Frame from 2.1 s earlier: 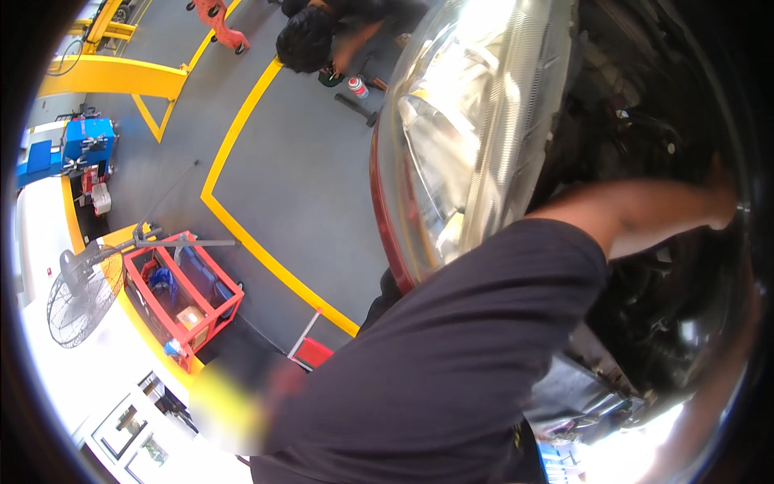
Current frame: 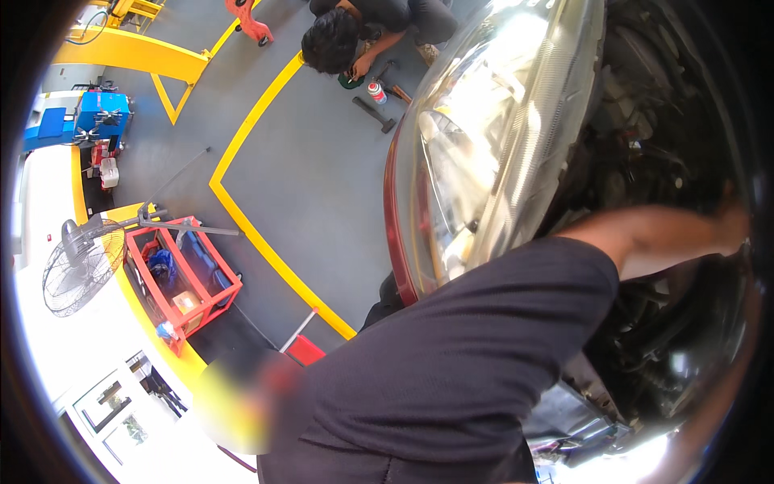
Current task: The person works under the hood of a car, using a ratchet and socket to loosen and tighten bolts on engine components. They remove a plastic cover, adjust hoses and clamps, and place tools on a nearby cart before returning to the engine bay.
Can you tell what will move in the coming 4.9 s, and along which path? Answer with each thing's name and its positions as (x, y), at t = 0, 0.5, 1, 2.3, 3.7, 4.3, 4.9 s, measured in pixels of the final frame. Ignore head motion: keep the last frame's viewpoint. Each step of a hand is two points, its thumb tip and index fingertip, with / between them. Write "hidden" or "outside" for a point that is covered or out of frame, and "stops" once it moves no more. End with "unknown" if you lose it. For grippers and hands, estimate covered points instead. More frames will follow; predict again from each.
blue-handled ratchet with extension and socket: hidden hidden hidden (749, 258) (734, 266) (724, 252) (739, 254)
left hand: (738, 238)/(741, 219) (740, 243)/(742, 223) (736, 245)/(734, 230) (727, 244)/(728, 241) (725, 225)/(725, 218) (722, 222)/(723, 225) (718, 233)/(723, 232)

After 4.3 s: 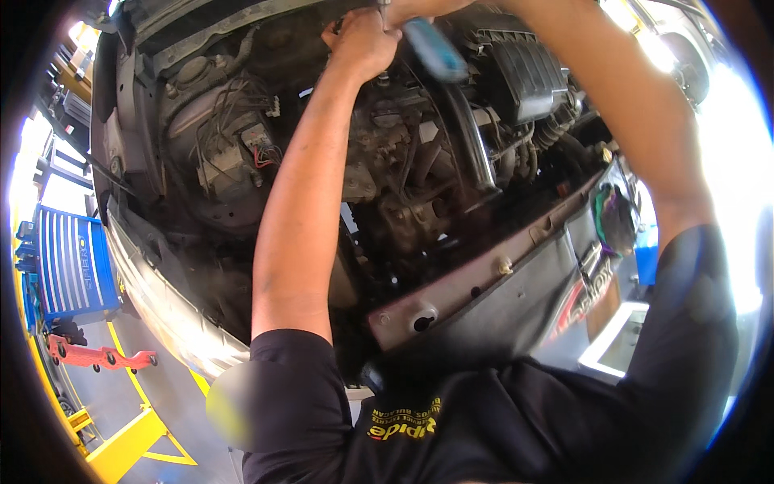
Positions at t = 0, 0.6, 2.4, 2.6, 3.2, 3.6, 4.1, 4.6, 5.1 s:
blue-handled ratchet with extension and socket: (417, 30) (422, 6) (421, 40) (398, 19) (400, 18) (408, 11) outside outside (380, 2)
left hand: (390, 27)/(399, 22) (396, 37)/(401, 27) (416, 18)/(423, 30) (399, 22)/(393, 26) (398, 22)/(379, 12) (403, 27)/(377, 15) (392, 32)/(369, 17) (397, 35)/(377, 22) (390, 13)/(382, 2)
right hand: (403, 17)/(402, 11) (438, 6)/outside (421, 14)/(402, 2) (420, 10)/outside (437, 2)/outside outside outside (421, 12)/(411, 8) outside

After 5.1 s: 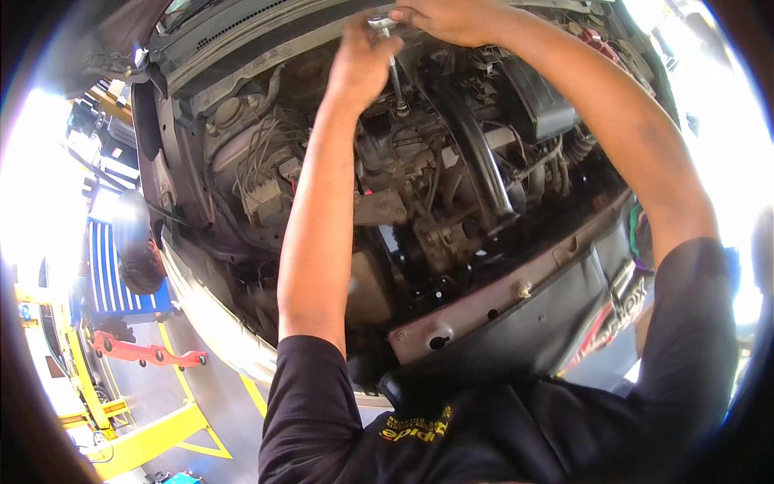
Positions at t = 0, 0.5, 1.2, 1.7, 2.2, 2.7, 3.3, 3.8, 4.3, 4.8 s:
blue-handled ratchet with extension and socket: (387, 29) (402, 77) (407, 84) (408, 86) (408, 87) (406, 82) (400, 16) (682, 72) (728, 258) (718, 305)
left hand: (398, 39)/(390, 27) outside/(402, 4) outside/(398, 5) outside/(396, 12) outside/(398, 4) outside/(395, 5) outside/(380, 1) (394, 69)/(357, 48) (381, 69)/(355, 47) (391, 80)/(353, 57)
right hand: (406, 14)/(414, 12) (411, 21)/(421, 22) (426, 14)/(440, 18) (424, 8)/(422, 8) (418, 8)/(427, 10) (423, 9)/(437, 13) (400, 10)/(405, 0) (636, 58)/(630, 22) (731, 266)/(723, 255) (709, 307)/(701, 296)

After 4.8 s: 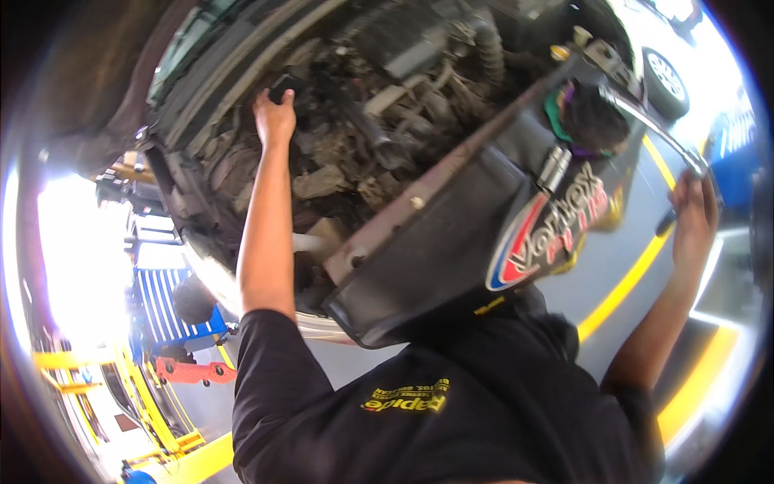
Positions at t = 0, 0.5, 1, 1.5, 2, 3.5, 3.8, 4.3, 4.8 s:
blue-handled ratchet with extension and socket: (685, 155) (650, 88) (604, 106) (566, 69) stops
thin black cable tie: hidden hidden hidden hidden (468, 84) (411, 115) (402, 124) (362, 148) (363, 146)
left hand: (300, 89)/(274, 84) (353, 130)/(324, 134) (359, 138)/(355, 165) (382, 139)/(375, 154) (380, 176)/(384, 175) (380, 169)/(373, 162) (374, 165)/(367, 161) (349, 148)/(349, 151) (365, 152)/(360, 148)
right hand: (696, 176)/(684, 169) (617, 114)/(636, 113) (598, 79)/(594, 76) (617, 20)/(614, 19) (455, 50)/(459, 56) (423, 86)/(422, 92) (409, 89)/(413, 96) (371, 137)/(365, 133) (368, 142)/(365, 133)

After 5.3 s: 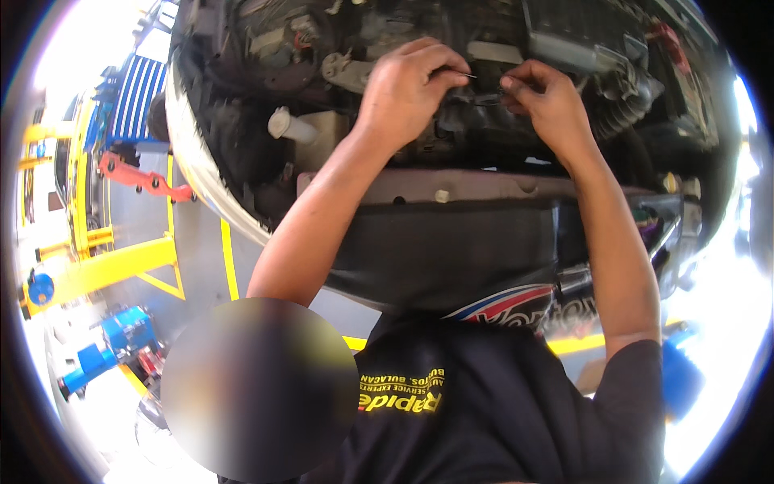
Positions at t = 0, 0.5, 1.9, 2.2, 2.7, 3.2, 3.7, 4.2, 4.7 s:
thin black cable tie: (476, 77) (499, 93) (472, 95) (474, 90) (470, 100) (479, 95) (474, 95) (489, 91) (455, 90)
left hand: (467, 82)/(464, 71) (482, 100)/(485, 98) (466, 89)/(469, 80) (458, 74)/(465, 64) (452, 84)/(473, 81) (466, 88)/(480, 83) (474, 79)/(478, 69) (490, 100)/(485, 80) (478, 112)/(492, 111)
right hand: (502, 83)/(504, 88) (501, 96)/(493, 102) (466, 111)/(469, 98) (470, 101)/(477, 89) (469, 116)/(470, 112) (485, 103)/(478, 99) (480, 86)/(474, 92) (475, 92)/(475, 78) (478, 89)/(481, 88)

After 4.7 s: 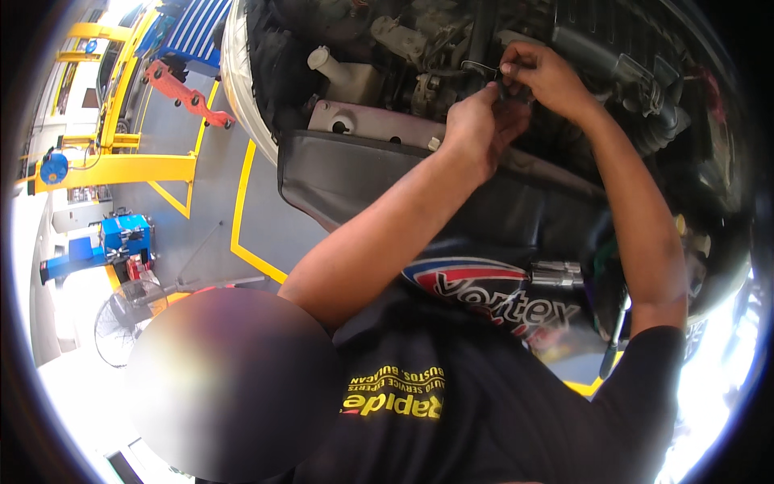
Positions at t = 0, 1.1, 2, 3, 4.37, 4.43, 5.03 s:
thin black cable tie: (481, 67) (500, 65) (510, 84) (497, 72) stops
left hand: (496, 88)/(511, 93) (488, 75)/(476, 70) (481, 92)/(490, 81) (485, 72)/(490, 57) (483, 65)/(488, 56) (483, 65)/(488, 57) (488, 70)/(493, 55)
right hand: (503, 70)/(507, 71) (498, 64)/(495, 54) (501, 68)/(497, 73) (501, 75)/(495, 80) (504, 85)/(507, 74) (503, 84)/(503, 75) (505, 78)/(495, 75)

